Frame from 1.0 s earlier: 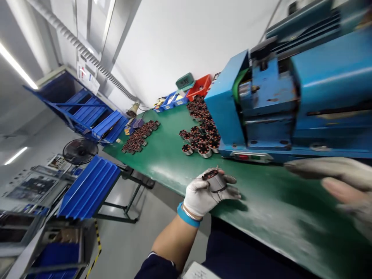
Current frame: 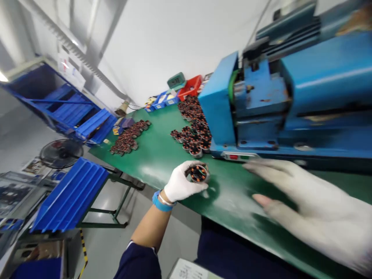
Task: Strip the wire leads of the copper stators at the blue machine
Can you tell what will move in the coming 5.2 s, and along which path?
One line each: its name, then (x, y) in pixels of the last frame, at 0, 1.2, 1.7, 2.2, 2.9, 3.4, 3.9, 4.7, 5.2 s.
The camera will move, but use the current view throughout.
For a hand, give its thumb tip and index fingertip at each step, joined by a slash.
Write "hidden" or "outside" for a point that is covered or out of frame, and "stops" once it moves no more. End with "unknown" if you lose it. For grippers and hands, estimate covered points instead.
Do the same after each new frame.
copper-wound stator: (198, 174) (321, 126) (313, 158) (289, 162) (283, 155) (311, 152) (338, 125) (351, 149) (343, 149)
left hand: (209, 186)/(203, 164) (342, 142)/(304, 127) (360, 168)/(301, 139) (313, 179)/(291, 150) (317, 167)/(276, 145) (343, 170)/(302, 139) outside/(319, 124) outside/(314, 142) (366, 171)/(315, 139)
right hand: (257, 194)/(243, 171) (301, 131)/(306, 122) (293, 163)/(309, 129) (324, 170)/(312, 180) (358, 137)/(371, 144) (312, 152)/(325, 137) (321, 134)/(311, 120) (324, 145)/(314, 134) (336, 141)/(330, 137)

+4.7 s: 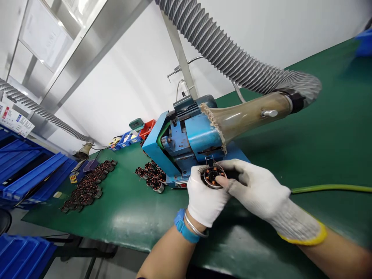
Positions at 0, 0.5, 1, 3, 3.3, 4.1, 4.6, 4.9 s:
copper-wound stator: (214, 177) (212, 178) (206, 161) (109, 180) stops
copper-wound stator: hidden hidden hidden (138, 191) (147, 206) (196, 207) (213, 197) (210, 178)
left hand: (240, 179)/(213, 170) (235, 184)/(213, 167) (218, 162)/(206, 158) (142, 186)/(140, 183) (152, 209)/(152, 194) (207, 225)/(196, 194) (223, 209)/(207, 185) (227, 188)/(202, 168)
right hand: (213, 173)/(212, 164) (217, 169)/(219, 165) (208, 161)/(202, 155) unknown

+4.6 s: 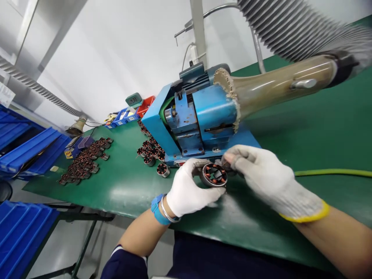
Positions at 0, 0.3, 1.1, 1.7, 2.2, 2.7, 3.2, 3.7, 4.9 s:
copper-wound stator: (214, 176) (213, 158) (219, 143) (206, 157) (210, 160) (219, 161) (216, 144) (216, 138) (208, 155)
left hand: (224, 188)/(210, 165) (231, 168)/(206, 148) (243, 151)/(212, 138) (224, 162)/(207, 146) (230, 162)/(207, 151) (239, 167)/(217, 153) (234, 146)/(216, 135) (232, 142)/(219, 134) (223, 160)/(205, 145)
right hand: (223, 151)/(232, 160) (219, 155)/(220, 147) (216, 152)/(214, 136) (240, 148)/(233, 152) (242, 136)/(248, 148) unknown

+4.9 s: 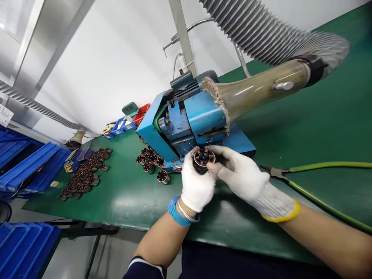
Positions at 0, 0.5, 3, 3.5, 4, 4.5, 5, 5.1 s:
copper-wound stator: (204, 160) (206, 146) hidden hidden hidden hidden hidden hidden
copper-wound stator: (163, 177) (163, 177) (196, 202) (201, 200) (200, 194) (214, 146) (216, 156) (213, 162)
left hand: (219, 163)/(201, 149) (219, 147)/(208, 138) (211, 225)/(199, 196) (209, 204)/(206, 198) (210, 218)/(204, 186) (230, 156)/(213, 142) (230, 165)/(209, 147) (234, 174)/(206, 154)
right hand: (205, 163)/(203, 148) (210, 145)/(206, 137) (209, 201)/(191, 194) unknown

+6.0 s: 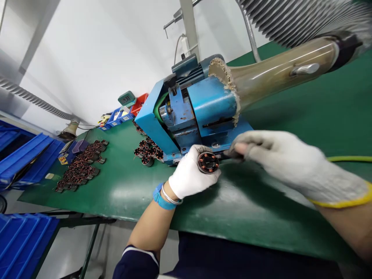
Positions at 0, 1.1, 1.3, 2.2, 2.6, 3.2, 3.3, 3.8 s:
copper-wound stator: (208, 162) (214, 136) (215, 134) (215, 134) (210, 161) (201, 159) (205, 156) (211, 139)
left hand: (218, 171)/(210, 153) (237, 137)/(212, 131) (237, 132)/(212, 130) (234, 132)/(209, 132) (236, 158)/(203, 152) (222, 165)/(197, 147) (222, 162)/(202, 143) (224, 142)/(208, 131)
right hand: (228, 145)/(235, 154) (214, 139)/(211, 130) (217, 138)/(212, 127) (217, 138)/(214, 129) (217, 168)/(208, 154) (248, 128)/(246, 134) (217, 157)/(215, 143) (208, 138)/(201, 132)

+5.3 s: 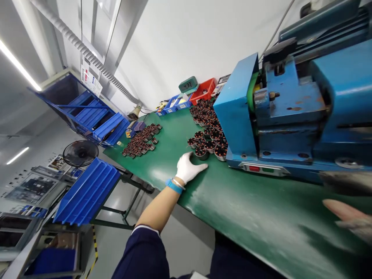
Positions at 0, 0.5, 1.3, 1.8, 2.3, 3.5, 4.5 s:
copper-wound stator: (201, 153) (243, 176) outside (355, 178) (319, 174) (371, 142) (351, 187)
left hand: (206, 165)/(193, 154) (268, 186)/(238, 163) outside/(359, 131) outside/(334, 157) outside/(323, 156) outside/(370, 132) outside/(328, 169)

